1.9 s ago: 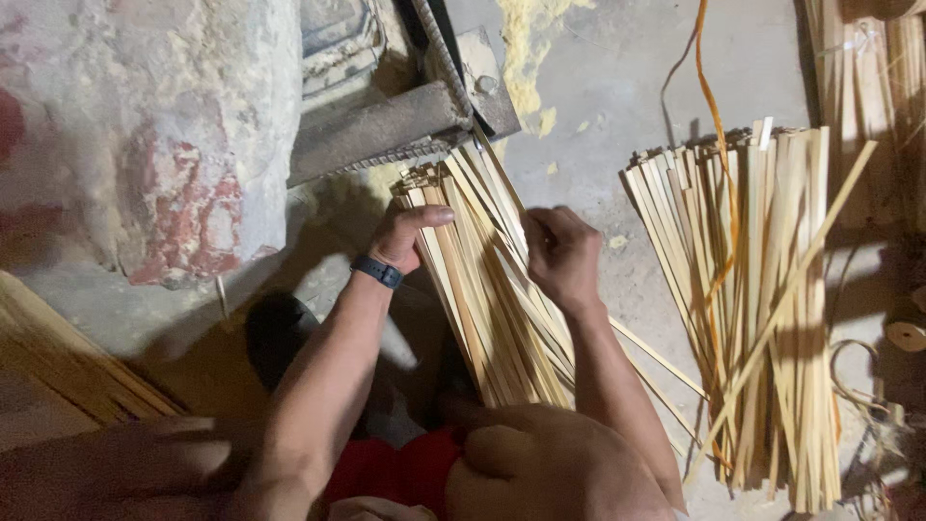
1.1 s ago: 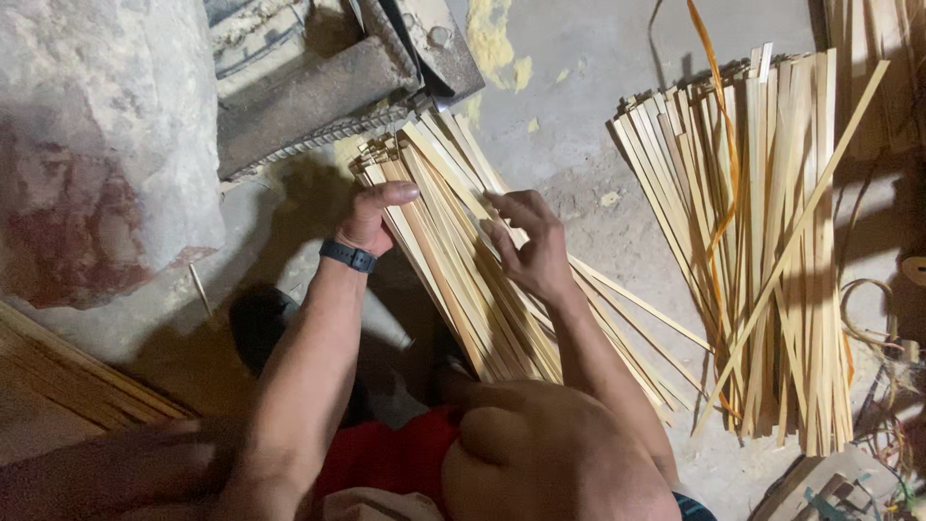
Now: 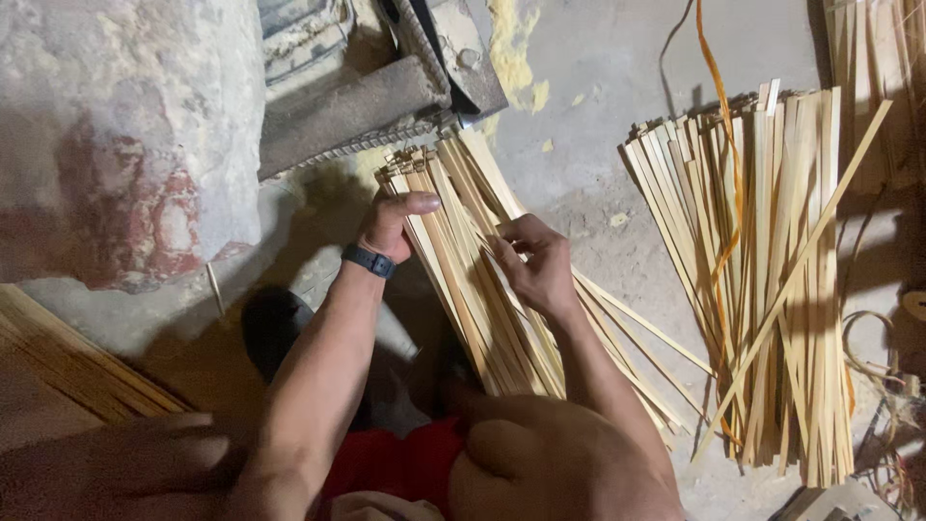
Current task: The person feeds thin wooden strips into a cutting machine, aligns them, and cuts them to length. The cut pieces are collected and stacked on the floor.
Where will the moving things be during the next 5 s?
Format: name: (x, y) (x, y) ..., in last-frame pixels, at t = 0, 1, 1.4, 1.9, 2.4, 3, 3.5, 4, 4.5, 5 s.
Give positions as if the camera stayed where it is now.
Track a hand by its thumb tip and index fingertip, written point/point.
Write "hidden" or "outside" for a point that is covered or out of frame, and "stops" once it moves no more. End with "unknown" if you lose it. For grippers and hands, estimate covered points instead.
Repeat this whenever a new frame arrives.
long thin wooden strip: hidden hidden hidden hidden (530, 238) (603, 259) stops
thin wooden strip: hidden hidden (525, 267) (541, 257) hidden hidden hidden hidden hidden hidden
thin wooden strip: hidden hidden hidden hidden hidden hidden hidden (524, 281) (547, 258) hidden
left hand: (429, 203)/(436, 192) (433, 202)/(439, 188) (435, 201)/(452, 182) (436, 194)/(446, 187) (421, 201)/(442, 184) (456, 205)/(459, 177) (458, 203)/(475, 189) (444, 210)/(461, 185) (440, 208)/(454, 185) (444, 203)/(450, 193)
right hand: (497, 238)/(497, 236) (467, 160)/(476, 154) (498, 235)/(496, 223) (504, 192)/(497, 186) (513, 198)/(511, 182) (464, 276)/(499, 243) (493, 246)/(492, 232) (500, 239)/(500, 248) (510, 195)/(507, 185) (505, 177)/(497, 173)

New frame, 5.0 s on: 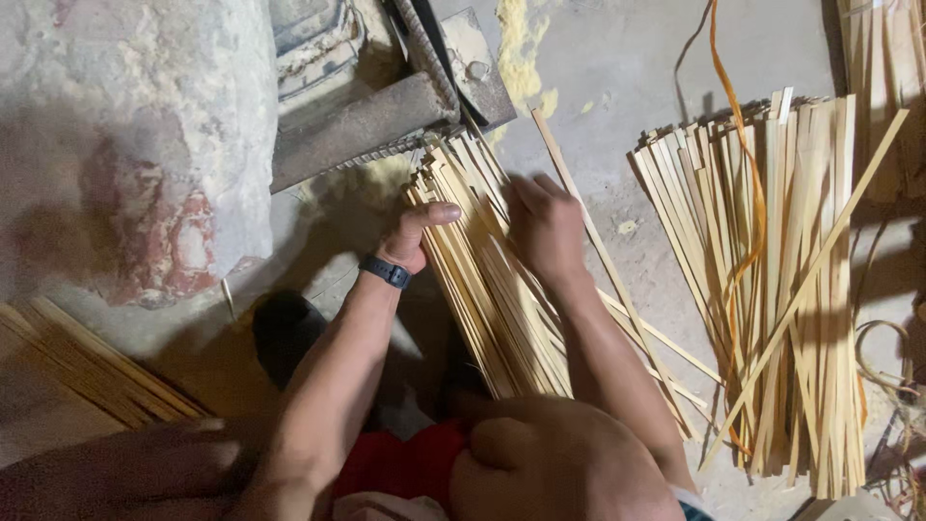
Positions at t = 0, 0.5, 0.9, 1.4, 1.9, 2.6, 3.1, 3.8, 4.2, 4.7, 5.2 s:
bundle of thin wooden strips: (483, 282) (485, 286) (481, 284) (479, 285) (474, 286) (443, 294) (443, 298) (427, 308) (439, 308) (471, 283) (457, 290)
thin wooden strip: hidden (535, 277) (547, 261) hidden hidden hidden hidden hidden hidden hidden hidden
thin wooden strip: hidden hidden hidden hidden hidden hidden hidden hidden (554, 274) (542, 242) hidden
left hand: (452, 210)/(457, 199) (451, 211)/(467, 196) (450, 215)/(464, 199) (449, 210)/(457, 184) (448, 214)/(463, 189) (391, 245)/(402, 209) (385, 254)/(398, 217) (354, 273)/(367, 229) (372, 259)/(382, 220) (426, 211)/(443, 174) (402, 225)/(416, 191)
right hand: (513, 184)/(505, 181) (508, 240)/(507, 235) (511, 200)/(509, 192) (504, 187)/(496, 184) (502, 257)/(503, 258) (495, 268)/(490, 265) (493, 180)/(490, 176) (492, 270)/(498, 258) (527, 239)/(536, 246) (491, 165)/(500, 177) (514, 243)/(520, 229)

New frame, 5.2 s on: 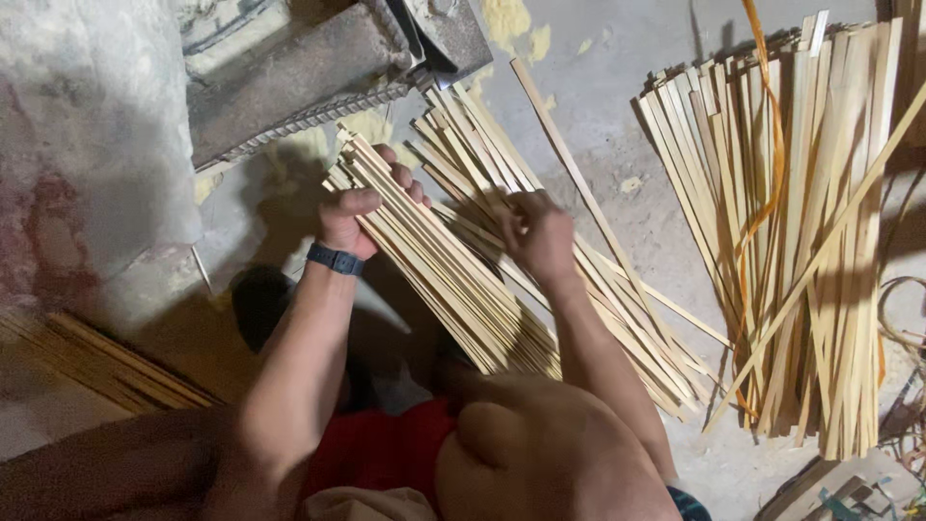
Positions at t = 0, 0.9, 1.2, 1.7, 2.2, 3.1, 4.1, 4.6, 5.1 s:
bundle of thin wooden strips: (441, 263) (468, 251) (471, 253) (469, 249) (476, 255) (476, 253) (479, 252) (480, 253) (488, 250)
thin wooden strip: hidden hidden (514, 243) (541, 221) hidden hidden hidden hidden hidden
thin wooden strip: hidden hidden hidden hidden hidden hidden (518, 238) (545, 227) hidden
left hand: (376, 195)/(392, 157) (421, 161)/(429, 154) (423, 165)/(443, 156) (423, 168)/(432, 151) (434, 156)/(449, 152) (436, 160)/(444, 155) (441, 159)/(455, 153) (438, 162)/(459, 150) (452, 159)/(462, 152)
right hand: (506, 209)/(513, 193) (474, 130)/(471, 124) (489, 211)/(489, 192) (490, 141)/(480, 131) (488, 215)/(494, 187) (500, 215)/(493, 204) (500, 199)/(491, 186) (491, 146)/(487, 155) (500, 198)/(502, 175)

